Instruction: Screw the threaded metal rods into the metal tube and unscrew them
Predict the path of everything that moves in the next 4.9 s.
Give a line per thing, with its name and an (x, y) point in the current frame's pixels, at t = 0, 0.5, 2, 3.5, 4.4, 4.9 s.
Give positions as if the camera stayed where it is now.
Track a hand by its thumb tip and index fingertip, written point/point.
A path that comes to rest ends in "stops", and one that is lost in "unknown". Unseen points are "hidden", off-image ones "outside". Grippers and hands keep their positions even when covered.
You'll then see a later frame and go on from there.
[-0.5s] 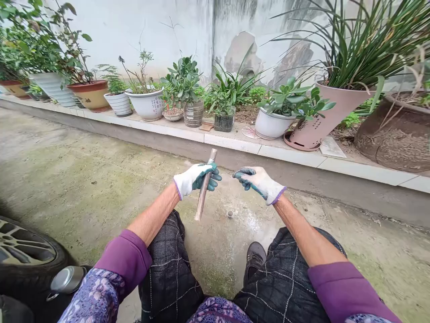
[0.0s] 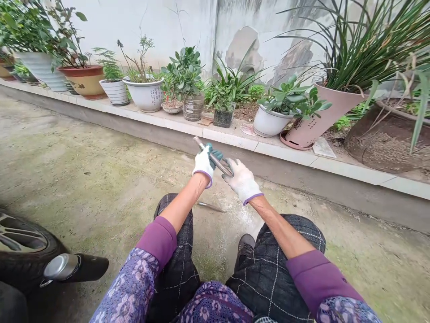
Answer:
long metal rod wound with wire: (214, 158) (224, 153) (249, 156) (224, 187) (230, 174) (226, 188)
short metal rod on wire: (211, 207) (214, 204) (205, 213) (203, 219) stops
left hand: (211, 145)/(211, 149) (210, 141)/(212, 142) (213, 158)/(215, 159) (210, 176)/(211, 171) (215, 177)/(217, 176) (216, 180)/(217, 179)
right hand: (225, 177)/(225, 161) (240, 167)/(230, 171) (251, 168)/(250, 168) (245, 201)/(244, 199) (240, 185)/(239, 182) (246, 203)/(240, 199)

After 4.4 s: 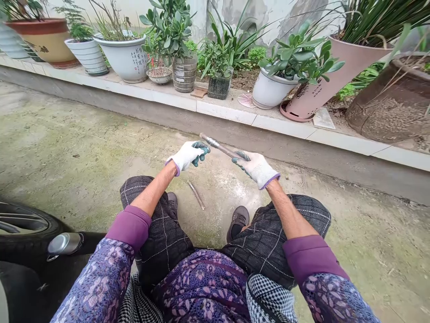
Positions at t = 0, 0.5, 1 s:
long metal rod wound with wire: (223, 149) (219, 164) (225, 169)
left hand: (207, 153)/(210, 152) (208, 156)/(210, 155) (206, 165)/(210, 165)
right hand: (233, 160)/(232, 157) (239, 177)/(233, 174) (240, 177)/(239, 178)

